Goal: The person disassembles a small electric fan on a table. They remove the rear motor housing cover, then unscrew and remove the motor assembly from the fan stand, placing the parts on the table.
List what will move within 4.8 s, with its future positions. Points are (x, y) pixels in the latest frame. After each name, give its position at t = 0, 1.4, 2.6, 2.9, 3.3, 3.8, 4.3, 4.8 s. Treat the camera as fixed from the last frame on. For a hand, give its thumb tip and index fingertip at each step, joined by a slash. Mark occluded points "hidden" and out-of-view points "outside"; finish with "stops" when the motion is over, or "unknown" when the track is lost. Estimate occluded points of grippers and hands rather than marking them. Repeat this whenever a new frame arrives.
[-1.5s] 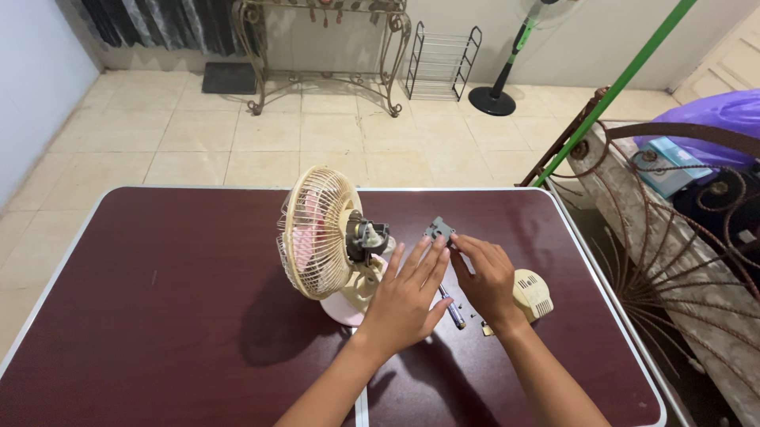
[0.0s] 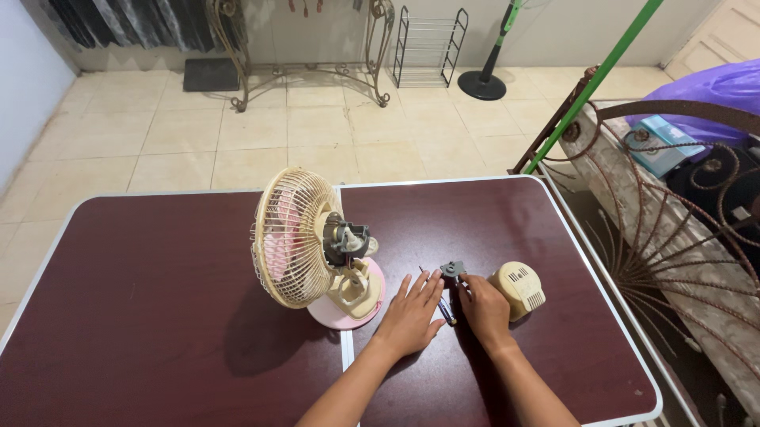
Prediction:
left hand: (444, 322)/(440, 280) (442, 311)/(438, 266) (388, 279)/(370, 231) (360, 275)/(337, 227) (336, 273)/(312, 228) (313, 271)/(308, 227) stops
right hand: (461, 286)/(462, 275) (449, 278)/(453, 255) (411, 251)/(412, 226) (388, 246)/(386, 222) (359, 245)/(355, 227) (335, 245)/(337, 231) (335, 236)/(337, 229) (345, 218)/(348, 210)

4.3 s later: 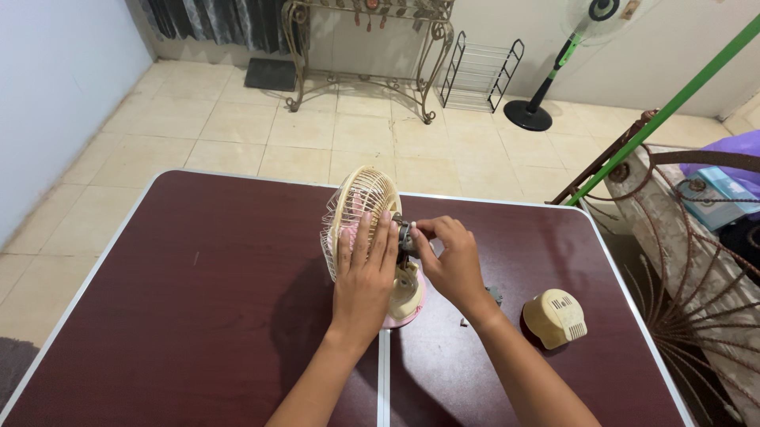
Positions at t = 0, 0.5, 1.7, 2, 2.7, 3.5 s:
small metal shaft with white tip: (416, 229) (427, 224) (474, 249) (488, 263) (508, 303) (500, 320)
left hand: (388, 263)/(392, 223) (387, 263)/(392, 223) (461, 304)/(462, 256) (469, 319)/(474, 268) (484, 340)/(490, 293) (488, 346)/(493, 300)
right hand: (414, 234)/(416, 228) (430, 218)/(431, 211) (487, 268)/(487, 255) (497, 283)/(501, 268) (512, 319)/(515, 307) (508, 336)/(510, 326)

